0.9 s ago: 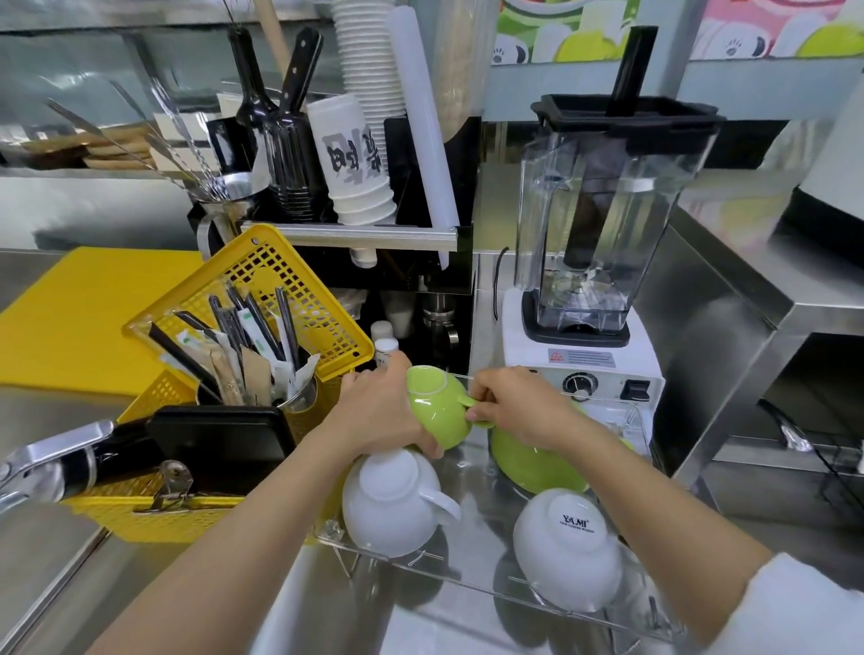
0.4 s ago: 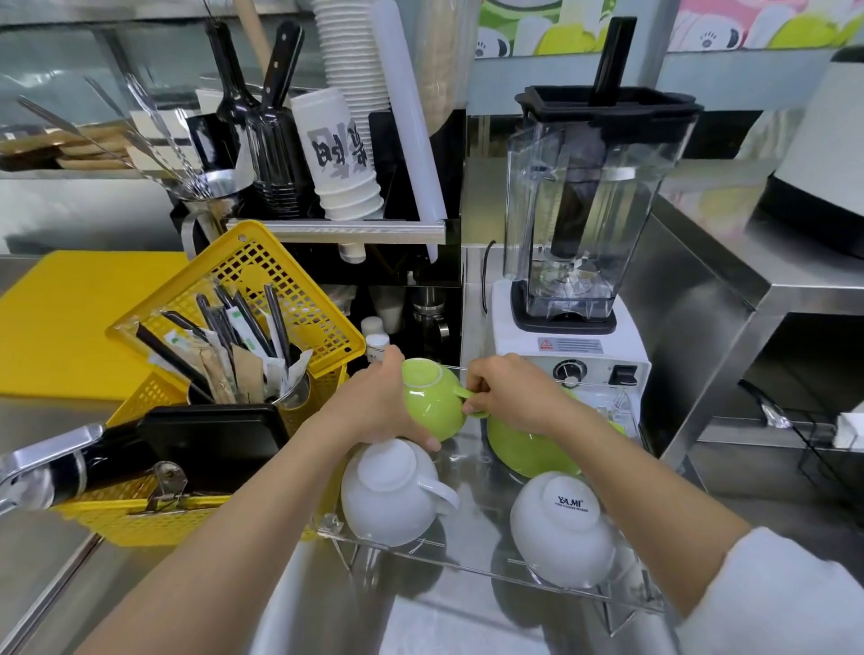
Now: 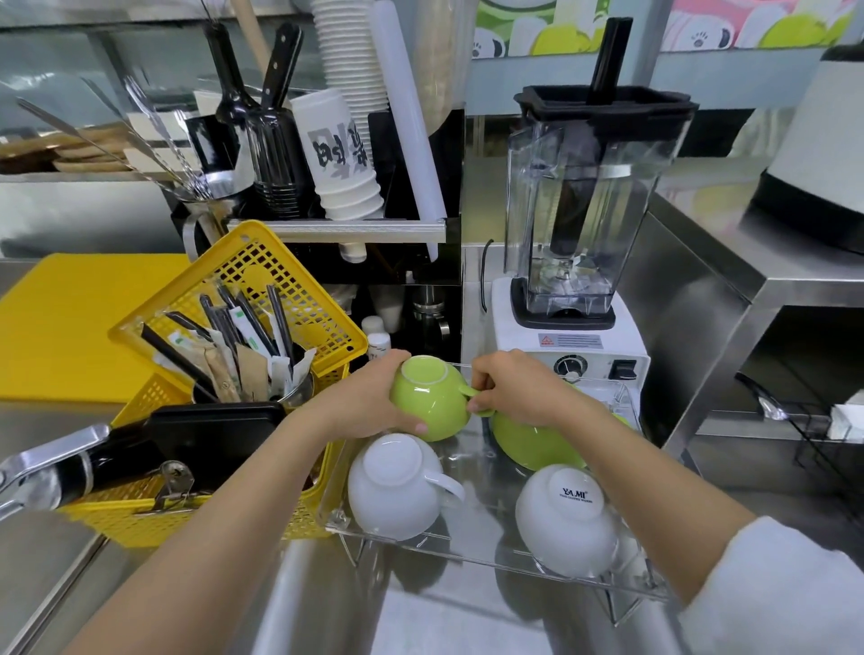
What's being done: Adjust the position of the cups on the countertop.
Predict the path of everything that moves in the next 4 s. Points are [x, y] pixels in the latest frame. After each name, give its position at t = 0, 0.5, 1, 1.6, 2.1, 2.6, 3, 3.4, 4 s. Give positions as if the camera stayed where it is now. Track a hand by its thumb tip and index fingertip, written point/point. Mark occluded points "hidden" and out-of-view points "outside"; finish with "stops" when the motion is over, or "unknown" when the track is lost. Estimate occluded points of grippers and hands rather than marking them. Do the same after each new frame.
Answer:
plain white cup with handle: [396, 485] [396, 485] [396, 485] [400, 482] [402, 483] [401, 483] [383, 474] [410, 464] [459, 486]
left hand: [432, 428]/[419, 357] [428, 426]/[422, 352] [429, 425]/[418, 352] [411, 516]/[411, 442] [414, 524]/[411, 442] [409, 529]/[414, 440] [399, 517]/[395, 434] [428, 509]/[413, 415] [485, 518]/[460, 446]

